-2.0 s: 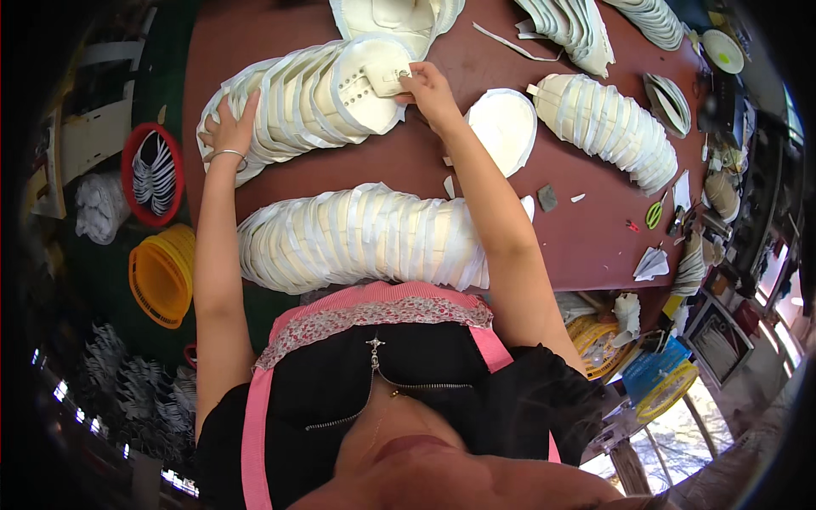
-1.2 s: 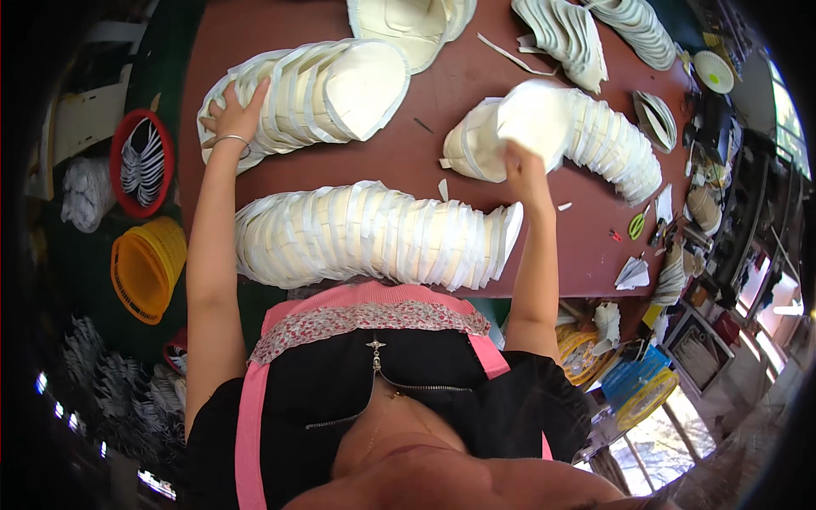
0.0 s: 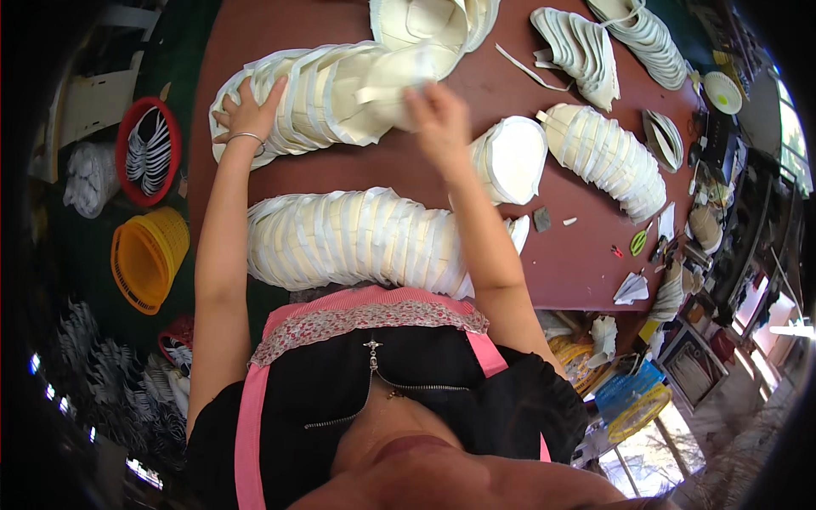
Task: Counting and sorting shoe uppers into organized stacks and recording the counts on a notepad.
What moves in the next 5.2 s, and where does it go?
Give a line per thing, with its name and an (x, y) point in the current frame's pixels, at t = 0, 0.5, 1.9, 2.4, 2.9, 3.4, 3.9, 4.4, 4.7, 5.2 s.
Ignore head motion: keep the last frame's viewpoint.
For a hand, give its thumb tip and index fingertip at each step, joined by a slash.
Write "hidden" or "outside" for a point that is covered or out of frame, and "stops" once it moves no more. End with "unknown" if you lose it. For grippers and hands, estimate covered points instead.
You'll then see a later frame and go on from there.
cream shoe upper: (398, 87) (524, 165) hidden hidden hidden hidden hidden hidden hidden hidden
cream shoe upper: hidden hidden hidden (373, 72) (370, 89) (602, 135) hidden hidden hidden hidden
cream shoe upper: hidden hidden hidden hidden hidden hidden (349, 80) (350, 93) (352, 87) (555, 163)
right hand: (406, 98)/(412, 99) (497, 147)/(502, 136) (541, 180)/(535, 166) (344, 93)/(358, 60) (398, 73)/(406, 61) (550, 142)/(563, 121) (315, 113)/(330, 75) (381, 77)/(373, 74) (313, 106)/(325, 104) (535, 184)/(536, 180)

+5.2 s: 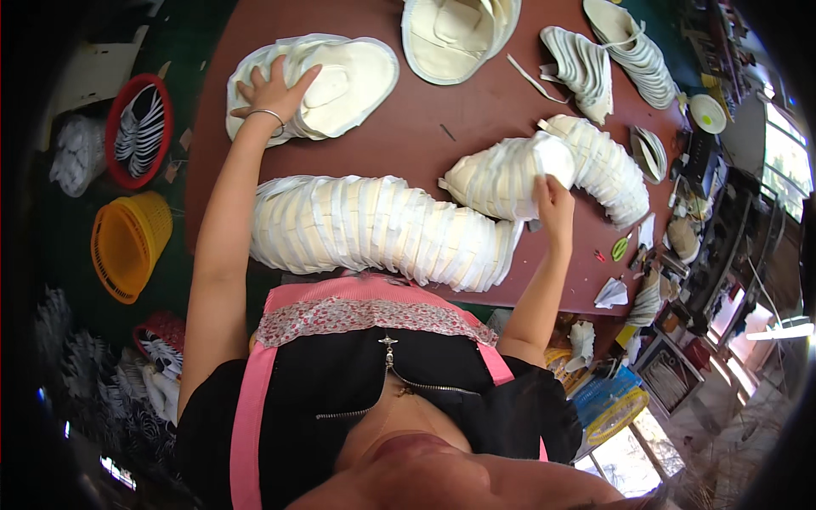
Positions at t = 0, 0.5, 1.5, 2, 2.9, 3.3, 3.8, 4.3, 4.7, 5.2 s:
stack of cream shoe uppers: (314, 87) (298, 94) (303, 94) (335, 122) (333, 120) (341, 115) (327, 117) (320, 123) (328, 119) (336, 119)
cream shoe upper: hidden (347, 85) (577, 102) hidden hidden hidden hidden hidden hidden hidden
cream shoe upper: hidden hidden hidden (377, 120) (388, 114) (613, 172) hidden hidden hidden hidden
cream shoe upper: hidden hidden hidden hidden hidden hidden (371, 107) (368, 112) (399, 90) (580, 185)
left hand: (318, 72)/(278, 56) (312, 70)/(275, 59) (266, 88)/(265, 62) (339, 102)/(319, 87) (334, 103)/(327, 86) (321, 103)/(314, 86) (322, 100)/(314, 89) (327, 99)/(320, 90) (308, 105)/(311, 83) (305, 107)/(293, 80)
right hand: (532, 184)/(533, 180) (344, 82)/(362, 73) (571, 155)/(585, 129) (388, 130)/(403, 116) (342, 140)/(344, 134) (578, 187)/(579, 173) (334, 134)/(342, 112) (400, 102)/(391, 100) (413, 121)/(413, 106) (583, 181)/(597, 178)

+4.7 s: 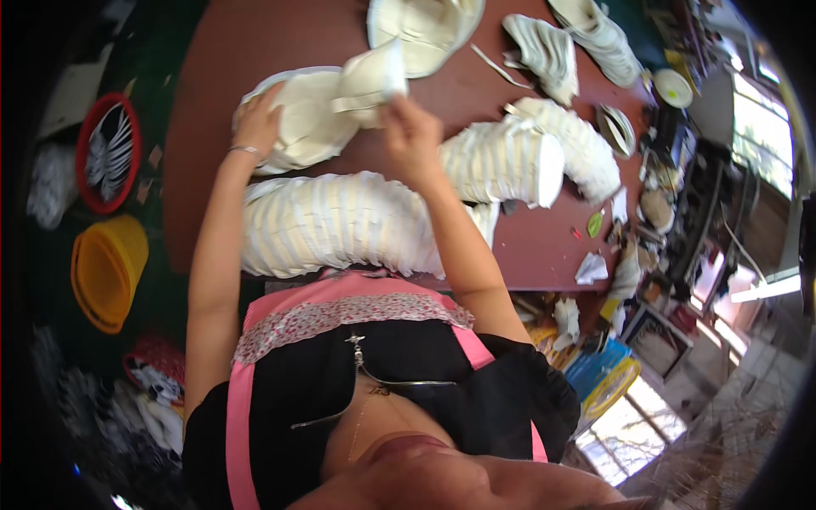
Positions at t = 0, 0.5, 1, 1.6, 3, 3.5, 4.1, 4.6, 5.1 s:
cream shoe upper: (372, 84) (553, 166) hidden hidden hidden hidden hidden hidden hidden
cream shoe upper: hidden hidden hidden hidden (328, 107) (333, 114) (411, 79) (430, 94) (430, 94)
cream shoe upper: hidden hidden hidden hidden hidden hidden (290, 114) (275, 128) (356, 138)
left hand: (279, 105)/(282, 83) (277, 107)/(264, 81) (281, 109)/(271, 89) (274, 112)/(269, 91) (266, 126)/(272, 136) (265, 124)/(271, 132) (238, 115)/(256, 126) (196, 133)/(219, 155) (273, 117)/(305, 124)
right hand: (388, 114)/(387, 99) (556, 162)/(570, 158) (323, 108)/(330, 102) (288, 143)/(292, 121) (301, 132)/(307, 109) (367, 101)/(363, 97) (412, 74)/(423, 63) (318, 99)/(305, 99) (425, 128)/(404, 108)

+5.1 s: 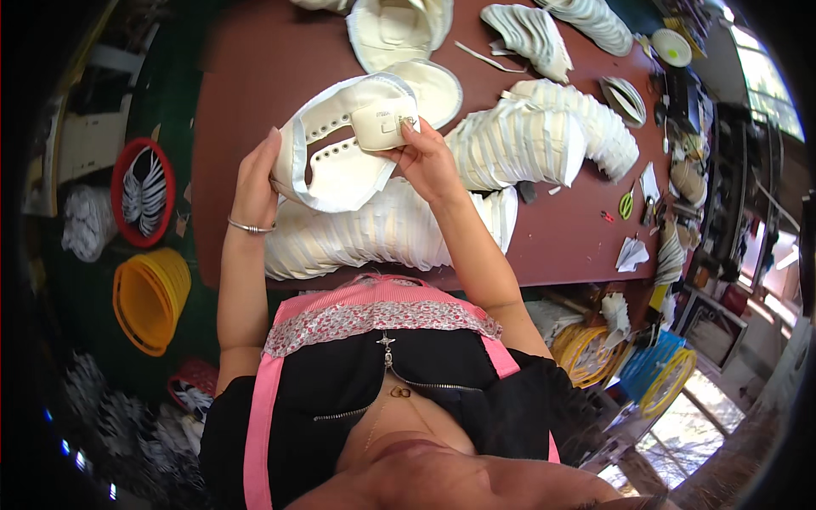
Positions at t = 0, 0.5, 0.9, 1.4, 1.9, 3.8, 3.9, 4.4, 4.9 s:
stack of cream shoe uppers: (514, 148) (514, 148) (514, 148) (514, 148) (514, 148) (525, 160) (591, 176) (643, 201) (625, 167)
cream shoe upper: (431, 92) (431, 92) (431, 92) (401, 96) (550, 197) (585, 244) stops
cream shoe upper: (344, 140) (517, 144) (557, 191) (574, 197) (596, 189) hidden hidden hidden hidden
left hand: (268, 131)/(300, 136) (496, 225)/(496, 211) (509, 200)/(510, 195) (374, 75)/(372, 77) (541, 266)/(549, 258) (447, 154)/(446, 130) (548, 160)/(549, 125) (634, 165)/(623, 155) (546, 99)/(496, 71)
right hand: (406, 120)/(387, 108) (522, 180)/(499, 150) (584, 202)/(562, 176) (597, 225)/(583, 202) (600, 210)/(586, 182) (521, 196)/(531, 177) (584, 219)/(597, 202) (643, 207)/(647, 203) (636, 168)/(636, 160)

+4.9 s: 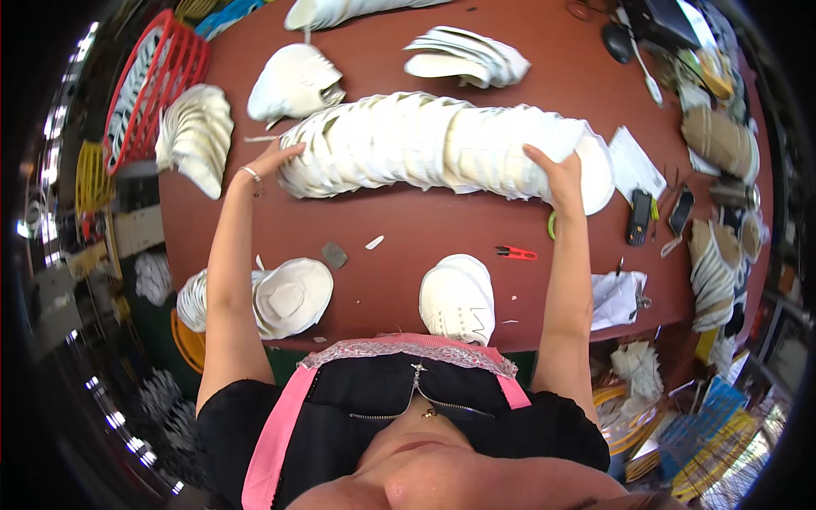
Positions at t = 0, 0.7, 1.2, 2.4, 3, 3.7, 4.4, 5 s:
stack of cream shoe uppers: (523, 153) (348, 182) (375, 177) stops
curved stack of cream shoe uppers: (363, 143) (263, 222) (260, 209) stops
cream shoe upper: (456, 301) (456, 301) (456, 301) (453, 292) (445, 309) (402, 345) (463, 299) (462, 331)
cream shoe upper: hidden hidden hidden hidden hidden (464, 272) (462, 306) (461, 335)
left hand: (306, 145)/(283, 137) (216, 220)/(216, 203) (292, 254)/(267, 230) (469, 319)/(470, 314) (431, 328)/(432, 323) (404, 366)/(403, 363) (454, 346)/(465, 339) (436, 306)/(442, 306)
right hand: (527, 150)/(538, 131) (319, 218)/(329, 176) (415, 212)/(430, 194) (546, 420)/(536, 396) (443, 319)/(435, 285) (488, 284)/(484, 276) (488, 307)/(488, 289) (501, 335)/(488, 317)

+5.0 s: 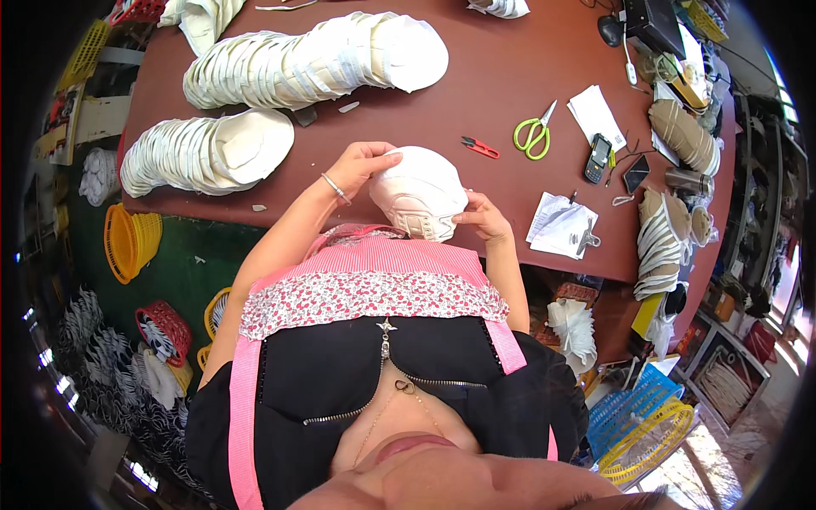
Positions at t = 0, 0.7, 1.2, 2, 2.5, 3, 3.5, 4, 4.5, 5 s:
long stack of cream shoe uppers: (204, 153) (204, 153) (204, 153) (204, 153) (206, 152) (213, 163) (304, 149) (299, 148) (298, 147) (289, 155)
cream shoe upper: (418, 191) (479, 147) (526, 110) stops
cream shoe upper: (418, 191) (479, 147) (526, 110) stops
small grey block: (306, 115) (306, 115) (306, 115) (376, 140) (395, 159) (395, 159) hidden hidden hidden hidden
left hand: (400, 155)/(404, 162) (379, 138)/(389, 147) (328, 205)/(329, 204) (144, 201)/(141, 200) (150, 167)/(149, 155) (155, 190)/(155, 163) (214, 153)/(216, 123) (280, 131)/(278, 112) (191, 126)/(202, 130) (194, 80)/(188, 77)
right hand: (452, 221)/(443, 200) (507, 175)/(518, 147) (534, 139)/(544, 137) (393, 142)/(410, 142) (234, 115)/(248, 129) (223, 160)/(248, 143) (359, 153)/(377, 132) (353, 150)/(378, 141) (351, 132)/(383, 133) (394, 72)/(443, 68)

